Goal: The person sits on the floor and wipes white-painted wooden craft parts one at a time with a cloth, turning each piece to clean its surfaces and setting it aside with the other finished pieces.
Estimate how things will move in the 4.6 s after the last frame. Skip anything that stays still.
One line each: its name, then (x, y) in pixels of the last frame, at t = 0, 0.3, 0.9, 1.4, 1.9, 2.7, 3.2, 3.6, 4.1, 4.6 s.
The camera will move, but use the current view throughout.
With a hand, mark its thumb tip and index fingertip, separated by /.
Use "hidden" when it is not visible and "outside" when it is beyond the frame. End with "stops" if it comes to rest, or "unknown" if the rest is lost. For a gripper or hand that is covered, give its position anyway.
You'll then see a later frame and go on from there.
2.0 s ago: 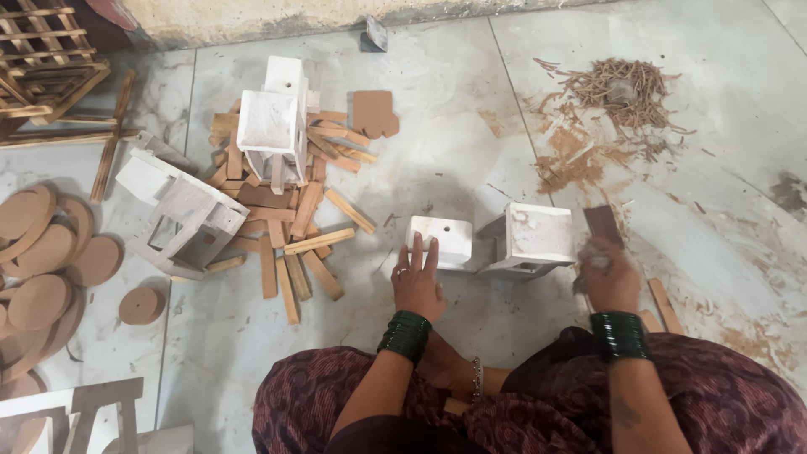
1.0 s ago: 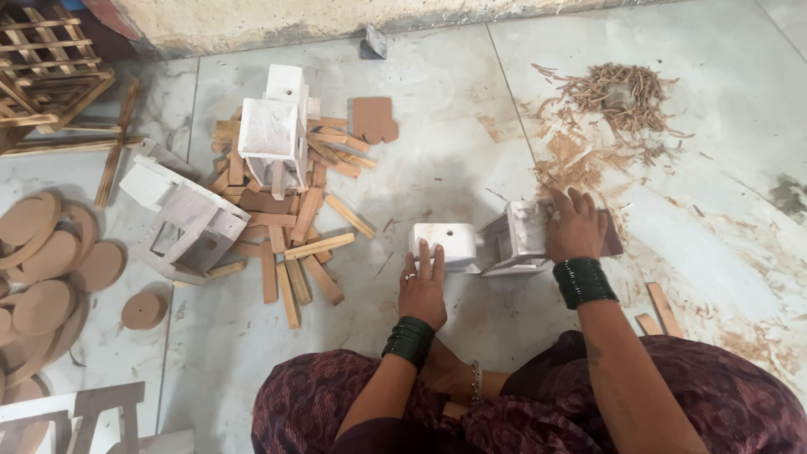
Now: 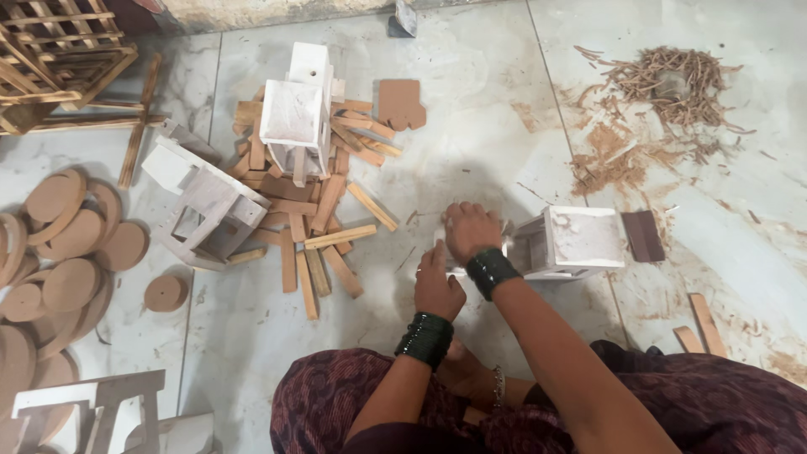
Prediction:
grey wiping cloth: (472, 223) (470, 196) (450, 214) (456, 249) (479, 316) (478, 296) (478, 295) (475, 296) (481, 297) (460, 290)
left hand: (450, 280)/(438, 241) (450, 282)/(437, 241) (449, 283)/(440, 247) (461, 297)/(442, 262) (447, 288)/(454, 235) (440, 284)/(452, 233) (441, 286)/(453, 234) (440, 286)/(457, 233) (434, 280)/(457, 233) (427, 279)/(452, 235)
right hand: (447, 222)/(448, 215) (465, 182)/(463, 179) (444, 213)/(445, 204) (449, 269)/(448, 244) (501, 313)/(486, 295) (451, 314)/(447, 293) (468, 308)/(464, 300) (479, 303)/(471, 297) (499, 291)/(503, 280) (440, 308)/(434, 294)

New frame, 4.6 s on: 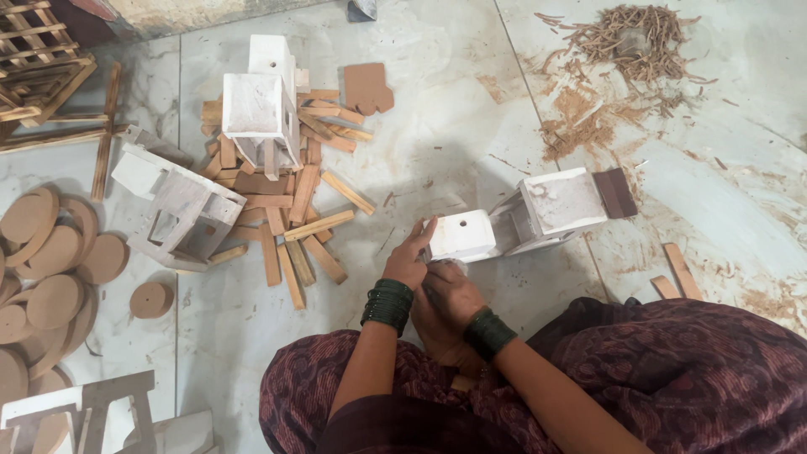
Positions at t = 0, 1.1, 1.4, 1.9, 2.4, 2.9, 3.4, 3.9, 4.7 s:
grey wiping cloth: (448, 270) (454, 279) (455, 284) (484, 269) (492, 267) (474, 265) (474, 218) (501, 265) (557, 252)
left hand: (414, 262)/(434, 216) (427, 265)/(445, 219) (427, 264)/(446, 219) (430, 269)/(446, 219) (429, 268)/(447, 218) (428, 266)/(446, 220) (453, 268)/(442, 220) (453, 262)/(446, 217) (455, 260)/(447, 216)
right hand: (429, 289)/(422, 276) (454, 304)/(445, 288) (467, 285)/(461, 274) (500, 269)/(499, 253) (506, 273)/(499, 266) (489, 275)/(482, 262) (473, 210)/(478, 188) (499, 268)/(509, 255) (547, 251)/(562, 232)

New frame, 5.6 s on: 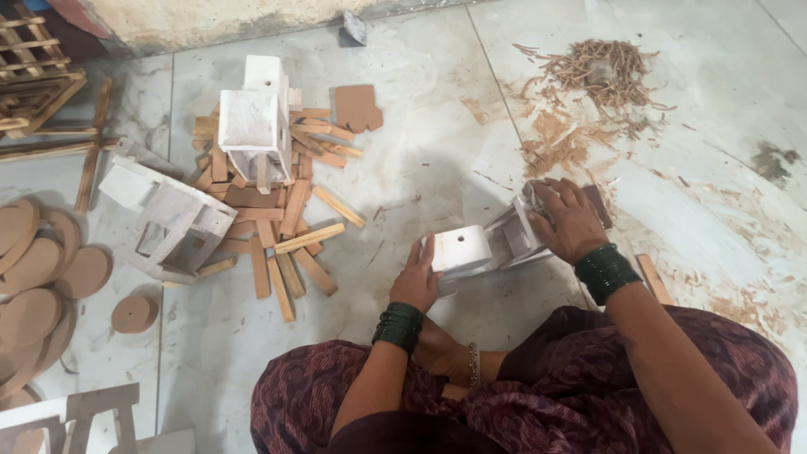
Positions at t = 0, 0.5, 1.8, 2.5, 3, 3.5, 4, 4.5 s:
white wooden toy tractor body: (504, 238) (498, 225) (468, 248) (456, 238) (462, 240) stops
grey wiping cloth: (535, 198) (536, 183) (505, 277) (464, 282) (517, 206) (504, 211) (480, 243) (503, 225)
left hand: (438, 275)/(430, 232) (438, 273)/(415, 231) (446, 246)/(449, 234) (432, 222)/(418, 222) (440, 228)/(424, 232) (443, 230)/(426, 233) (439, 222)/(422, 226) (441, 225)/(424, 226)
right hand: (532, 215)/(535, 183) (525, 188)/(540, 170) (495, 273)/(495, 260) (462, 288)/(479, 257) (528, 182)/(528, 183) (501, 212)/(501, 198) (480, 265)/(468, 242) (506, 227)/(513, 208)

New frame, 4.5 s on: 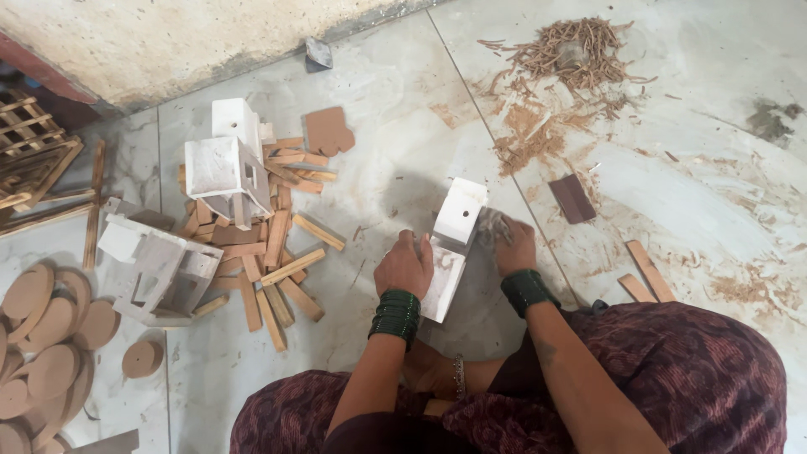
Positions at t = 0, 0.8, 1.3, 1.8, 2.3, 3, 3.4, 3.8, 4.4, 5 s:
white wooden toy tractor body: (450, 246) (447, 248) (450, 250) (453, 241) (459, 228) (455, 231) (453, 235) (448, 235) (448, 226) (446, 238)
grey wiping cloth: (493, 227) (474, 262) (487, 228) (439, 254) hidden hidden hidden (424, 235) (424, 230) (516, 287)
left hand: (425, 237)/(411, 240) (422, 240)/(409, 245) (421, 243)/(410, 247) (413, 237)/(419, 243) (412, 230)/(423, 246) (409, 228)/(419, 235) (404, 226)/(419, 232) (387, 229)/(418, 236) (415, 230)/(409, 220) (417, 236)/(413, 234)
right hand: (496, 229)/(501, 208) (479, 270)/(467, 260) (484, 250)/(480, 232) (457, 267)/(450, 250) (426, 248)/(431, 209) (425, 262)/(422, 225) (423, 280)/(414, 236) (421, 291)/(414, 255) (437, 258)/(429, 225) (524, 293)/(517, 277)

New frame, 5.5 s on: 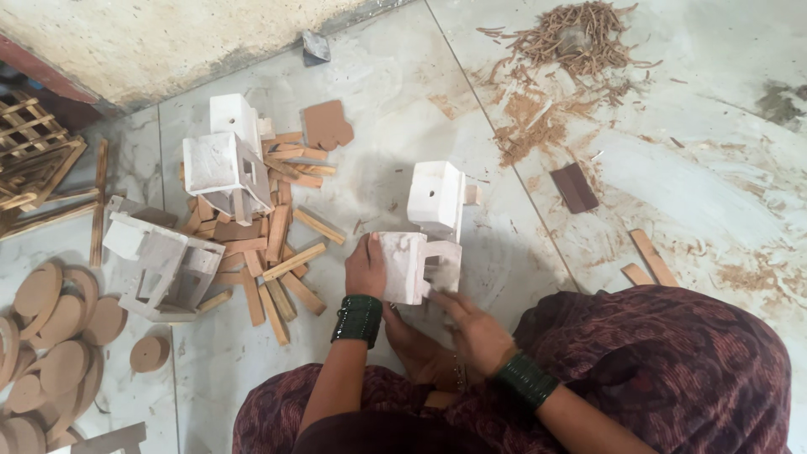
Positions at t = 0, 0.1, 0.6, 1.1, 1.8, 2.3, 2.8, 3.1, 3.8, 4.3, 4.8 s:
white wooden toy tractor body: (426, 236) (424, 236) (430, 234) (435, 235) (433, 232) (429, 233) (432, 231) (439, 228) (473, 236) (441, 224) (438, 226)
grey wiping cloth: (441, 303) (467, 318) (444, 255) (451, 256) (434, 263) (458, 255) (471, 219) (484, 279) (478, 318) hidden hidden
left hand: (373, 235)/(378, 238) (369, 238)/(374, 240) (377, 242)/(384, 243) (385, 241)/(391, 242) (378, 247)/(385, 246) (376, 247)/(384, 246) (370, 250)/(378, 248) (383, 247)/(384, 236) (464, 254)/(456, 235) (465, 263)/(425, 221) (465, 264)/(418, 224)
right hand: (452, 336)/(437, 295) (474, 341)/(459, 312) (462, 296)/(435, 267) (458, 293)/(446, 266) (440, 307)/(420, 266) (472, 253)/(465, 238) (474, 241)/(476, 217) (488, 275)/(486, 255) (489, 323)/(480, 299) (462, 284)/(459, 261) (465, 309)/(460, 293)

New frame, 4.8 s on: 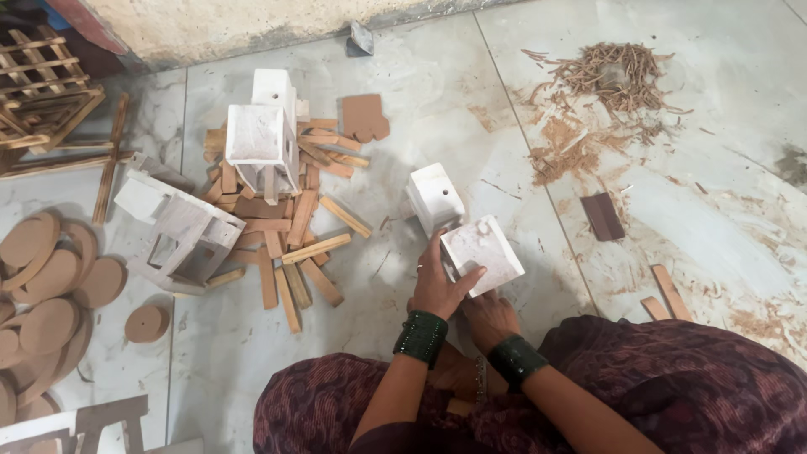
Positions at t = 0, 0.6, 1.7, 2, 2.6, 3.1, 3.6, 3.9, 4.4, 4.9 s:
white wooden toy tractor body: (460, 231) (451, 221) (450, 222) (446, 220) (446, 217) (444, 209) (442, 208) (445, 207) stops
grey wiping cloth: hidden hidden (464, 306) (478, 307) (514, 296) stops
dark rag: (580, 325) (580, 325) (580, 325) (580, 325) (580, 325) (580, 325) (584, 314) (576, 318) (565, 314) (485, 334)
left hand: (483, 273)/(440, 227) (474, 258)/(431, 219) (476, 254)/(433, 217) (472, 250)/(430, 212) (471, 246)/(425, 210) (469, 238)/(414, 206) (470, 239)/(415, 209) (471, 238)/(418, 209) (479, 236)/(424, 208) (481, 231)/(424, 203)
right hand: (470, 318)/(465, 302) (466, 306)/(459, 293) (465, 318)/(457, 290) (495, 307)/(499, 298) (462, 339)/(470, 309) (453, 357)/(459, 352) (562, 331)/(581, 317) (558, 315)/(570, 296) (480, 330)/(485, 315) (433, 335)/(438, 323)

